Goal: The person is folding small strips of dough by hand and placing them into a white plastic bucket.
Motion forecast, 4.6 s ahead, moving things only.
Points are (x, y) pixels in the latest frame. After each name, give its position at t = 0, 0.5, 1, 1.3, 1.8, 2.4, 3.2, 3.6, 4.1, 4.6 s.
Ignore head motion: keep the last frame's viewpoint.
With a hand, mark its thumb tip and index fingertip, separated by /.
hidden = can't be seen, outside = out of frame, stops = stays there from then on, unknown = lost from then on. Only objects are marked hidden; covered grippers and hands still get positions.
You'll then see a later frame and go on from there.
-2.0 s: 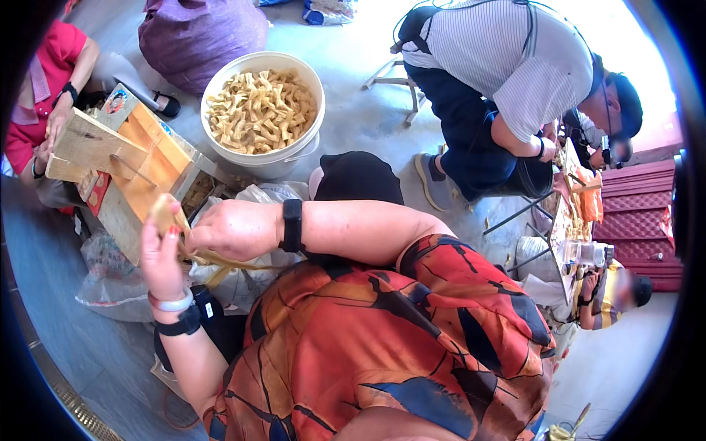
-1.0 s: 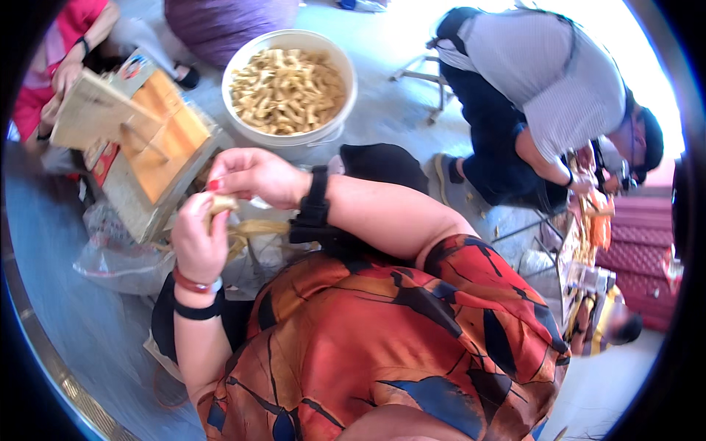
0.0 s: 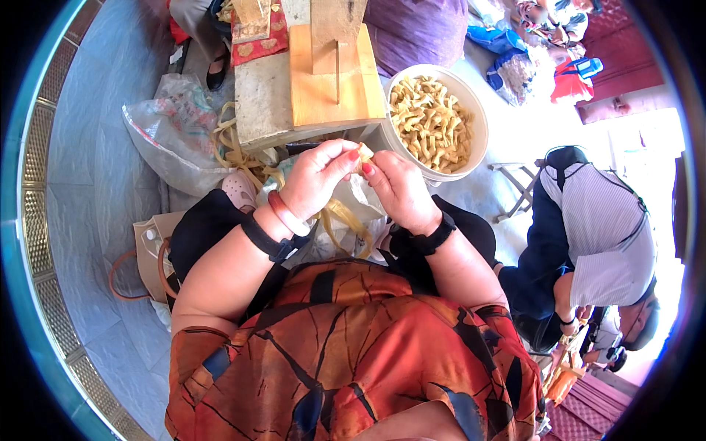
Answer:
long yellow dough strip: (362, 155) (352, 171) (338, 122) (332, 84) (352, 168) (342, 216) (363, 162) (358, 150) (351, 164) (345, 139)
left hand: (358, 157)/(364, 157) (347, 138)/(349, 135) (326, 109)/(324, 120) (316, 78)/(312, 81) (350, 160)/(355, 168) (358, 181)/(368, 172) (364, 165)/(365, 161) (357, 155)/(358, 152) (338, 126)/(342, 126) (334, 120)/(339, 130)
right hand: (366, 171)/(372, 173) (371, 175)/(373, 161) (373, 129)/(375, 120) (367, 89)/(368, 86) (377, 167)/(365, 149) (373, 172)/(361, 163) (381, 161)/(383, 150) (364, 167)/(368, 159) (389, 166)/(382, 158) (376, 147)/(380, 135)

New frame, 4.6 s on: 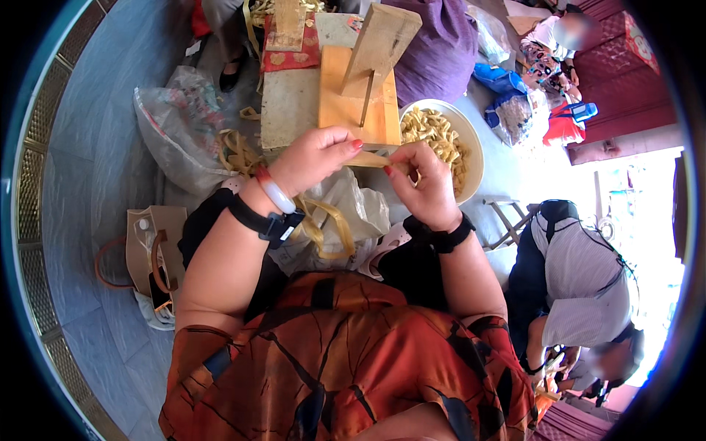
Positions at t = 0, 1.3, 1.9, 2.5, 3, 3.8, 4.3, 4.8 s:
long yellow dough strip: (364, 160) (355, 163) (375, 192) (369, 177) (369, 173) (369, 188) (355, 156) (342, 111)
left hand: (358, 142)/(359, 151) (358, 157)/(375, 148) (378, 194)/(380, 183) (374, 184)/(375, 174) (370, 178)/(375, 174) (361, 157)/(359, 153) (347, 143)/(346, 155) (334, 106)/(327, 111)
right hand: (391, 171)/(396, 160) (376, 203)/(367, 187) (384, 180)/(385, 174) (386, 186)/(383, 165) (379, 183)/(377, 184) (383, 188)/(385, 179) (388, 161)/(390, 150) (422, 127)/(425, 117)

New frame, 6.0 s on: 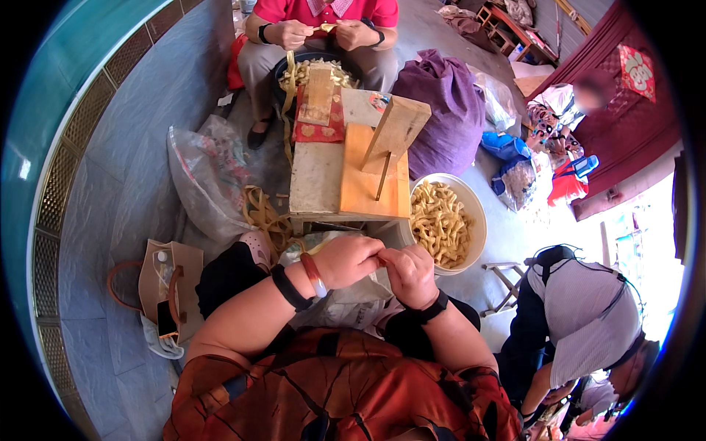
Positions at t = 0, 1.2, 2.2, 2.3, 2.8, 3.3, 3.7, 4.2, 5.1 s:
long yellow dough strip: hidden (389, 243) (382, 254) (374, 250) (373, 201) (378, 232) (369, 255) (389, 237) (391, 259)
left hand: (379, 261)/(384, 258) (387, 248)/(385, 245) (382, 226)/(381, 224) (381, 223)/(380, 219) (364, 187)/(359, 196) (375, 216)/(376, 224) (380, 238)/(383, 240) (382, 238)/(382, 250) (392, 264)/(396, 255)
right hand: (388, 259)/(386, 252) (407, 245)/(405, 238) (386, 258)/(390, 249) (383, 258)/(390, 254) (399, 208)/(400, 203) (414, 234)/(414, 210) (381, 265)/(379, 250) (426, 235)/(424, 218) (401, 243)/(401, 242)

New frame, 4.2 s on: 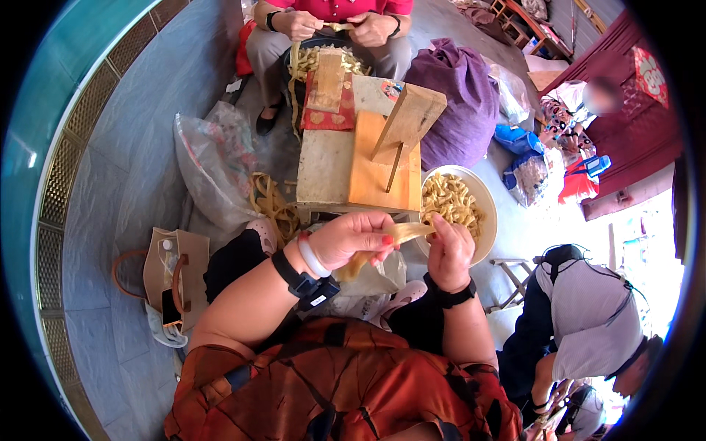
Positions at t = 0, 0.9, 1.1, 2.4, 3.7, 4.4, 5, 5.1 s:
long yellow dough strip: (399, 233) (400, 254) (405, 254) (381, 239) (385, 195) (391, 231) (394, 246) (394, 245)
left hand: (392, 234)/(392, 245) (401, 260)/(405, 250) (402, 254)/(409, 239) (379, 203)/(383, 206) (376, 187)/(370, 194) (374, 237)/(392, 225) (384, 246)/(400, 234) (383, 243)/(397, 232)
right hand: (437, 231)/(436, 214) (411, 238)/(411, 237) (413, 233)/(408, 234) (394, 261)/(400, 271) (446, 202)/(452, 186) (385, 259)/(382, 250) (398, 228)/(395, 226) (397, 232)/(392, 223)

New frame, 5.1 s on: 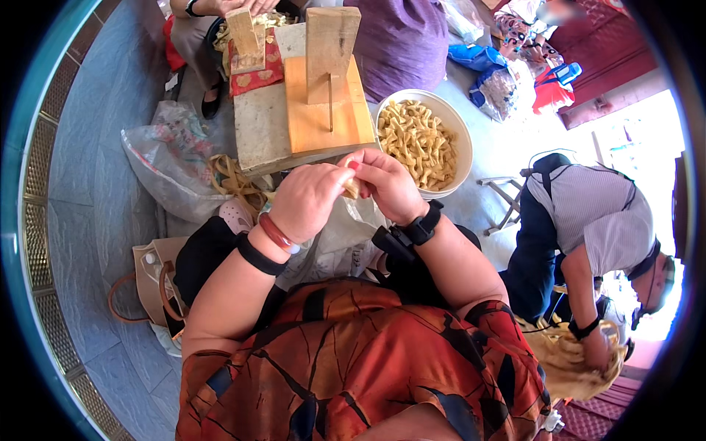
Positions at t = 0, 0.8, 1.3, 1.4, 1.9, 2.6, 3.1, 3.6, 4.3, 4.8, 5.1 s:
long yellow dough strip: (352, 186) (348, 171) (337, 183) (333, 185) (332, 141) (323, 219) (338, 176) (352, 178) (349, 166) (352, 172) (344, 176)
left hand: (341, 187)/(349, 171) (338, 169)/(343, 164) (318, 150)/(320, 146) (326, 153)/(328, 149) (313, 132)/(311, 143) (344, 169)/(348, 179) (328, 169)/(343, 158) (355, 185)/(360, 167) (343, 171)/(348, 166) (342, 170)/(351, 171) (332, 158)/(339, 162)
right hand: (352, 172)/(345, 163) (354, 178)/(354, 178) (356, 184)/(359, 176) (347, 195)/(352, 186) (362, 141)/(361, 133) (357, 184)/(352, 175) (344, 209)/(335, 199) (362, 163)/(357, 161) (361, 175)/(362, 168) (359, 171)/(359, 179) (354, 185)/(362, 198)

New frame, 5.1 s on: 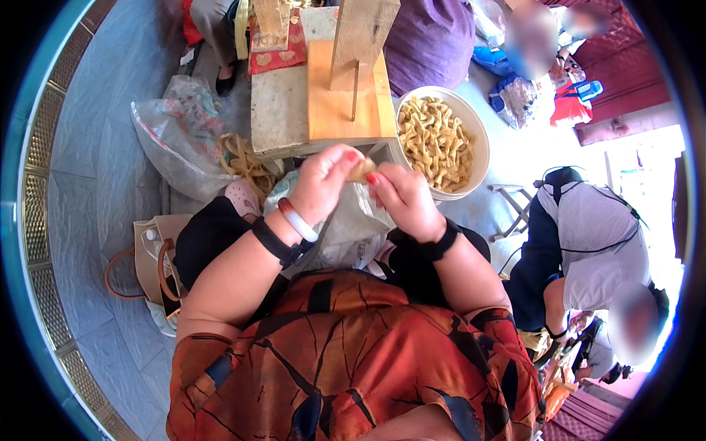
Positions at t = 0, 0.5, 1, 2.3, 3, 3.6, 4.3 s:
long yellow dough strip: (362, 170) (359, 181) (360, 121) (349, 198) hidden hidden hidden
long yellow dough strip: hidden hidden hidden hidden hidden (261, 173) (230, 147)
left hand: (351, 150)/(357, 154) (357, 147)/(358, 146) (338, 113)/(335, 112) (320, 176)/(316, 171) (92, 144)/(103, 122) (260, 184)/(259, 175) (216, 129)/(217, 126)
right hand: (372, 180)/(379, 194) (369, 190)/(379, 184) (389, 123)/(388, 114) (358, 201)/(350, 201) (340, 230)/(338, 206) (348, 234)/(343, 215) (345, 225)/(341, 209)

